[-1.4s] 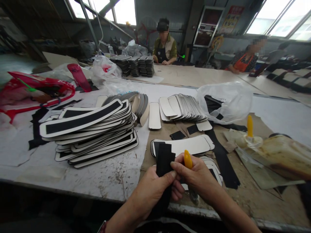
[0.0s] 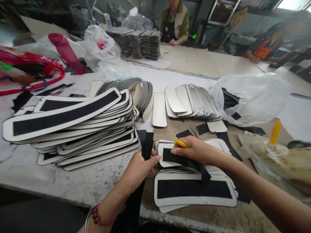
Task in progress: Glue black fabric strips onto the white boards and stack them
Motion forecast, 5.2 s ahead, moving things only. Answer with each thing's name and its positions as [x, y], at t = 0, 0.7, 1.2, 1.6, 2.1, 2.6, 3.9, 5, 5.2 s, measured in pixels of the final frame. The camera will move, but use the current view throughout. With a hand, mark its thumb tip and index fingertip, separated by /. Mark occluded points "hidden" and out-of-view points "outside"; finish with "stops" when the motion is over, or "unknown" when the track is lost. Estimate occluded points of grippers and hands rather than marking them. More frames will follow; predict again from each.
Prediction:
bunch of black fabric strips: [143, 162] [146, 159] [143, 158] [142, 154] [141, 153] [141, 152] [138, 163] [129, 165] [130, 167]
single black fabric strip: [190, 162] [187, 162] [184, 156] [181, 153] [178, 154] [178, 153] [197, 152] [191, 162] [185, 163]
long white board: [194, 155] [194, 155] [186, 155] [183, 154] [180, 155] [180, 154] [197, 151] [190, 161] [184, 162]
yellow-handled glue brush: [182, 144] [173, 145] [222, 152] [213, 145] [208, 145] [211, 143] [265, 164] [259, 178] [257, 182]
left hand: [162, 155]/[157, 156] [163, 152]/[158, 155] [160, 154]/[154, 158] [159, 154]/[153, 158] [157, 155]/[149, 159] [158, 155]/[150, 158] [156, 153]/[149, 145] [151, 159]/[148, 157] [152, 161]/[148, 158]
right hand: [172, 151]/[180, 156] [167, 150]/[172, 154] [209, 153]/[215, 158] [206, 147]/[210, 148] [204, 147]/[207, 147] [208, 144]/[212, 143] [239, 145]/[243, 152] unknown

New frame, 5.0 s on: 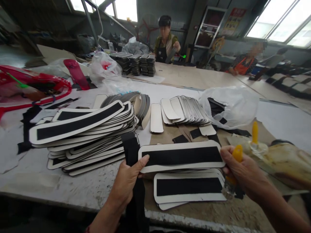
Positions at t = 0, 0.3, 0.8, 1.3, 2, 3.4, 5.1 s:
bunch of black fabric strips: [132, 162] [132, 164] [135, 165] [134, 166] [141, 172] [139, 182] hidden
single black fabric strip: [182, 156] [179, 158] [185, 161] [182, 161] [189, 166] [193, 187] [199, 180]
long white board: [182, 156] [179, 158] [185, 161] [182, 161] [189, 166] [193, 187] [199, 180]
yellow-handled glue brush: [235, 164] [233, 168] [239, 169] [234, 170] [242, 178] [239, 187] [287, 137]
left hand: [149, 155]/[147, 156] [151, 157]/[147, 157] [152, 159]/[148, 157] [151, 161]/[148, 158] [151, 161]/[152, 171] [157, 182]/[151, 191] unknown

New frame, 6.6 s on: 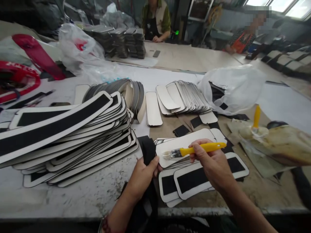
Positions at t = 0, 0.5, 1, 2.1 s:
bunch of black fabric strips: [148, 162] [148, 158] [149, 157] [147, 173]
yellow-handled glue brush: [195, 150] [224, 142] [227, 145] [268, 154]
left hand: [159, 156]/[159, 169] [159, 156]/[158, 169] [160, 154]/[159, 167] [161, 163]/[165, 175]
right hand: [194, 144]/[192, 146] [218, 139]/[218, 140] [218, 142]/[216, 143] [254, 147]/[240, 150]

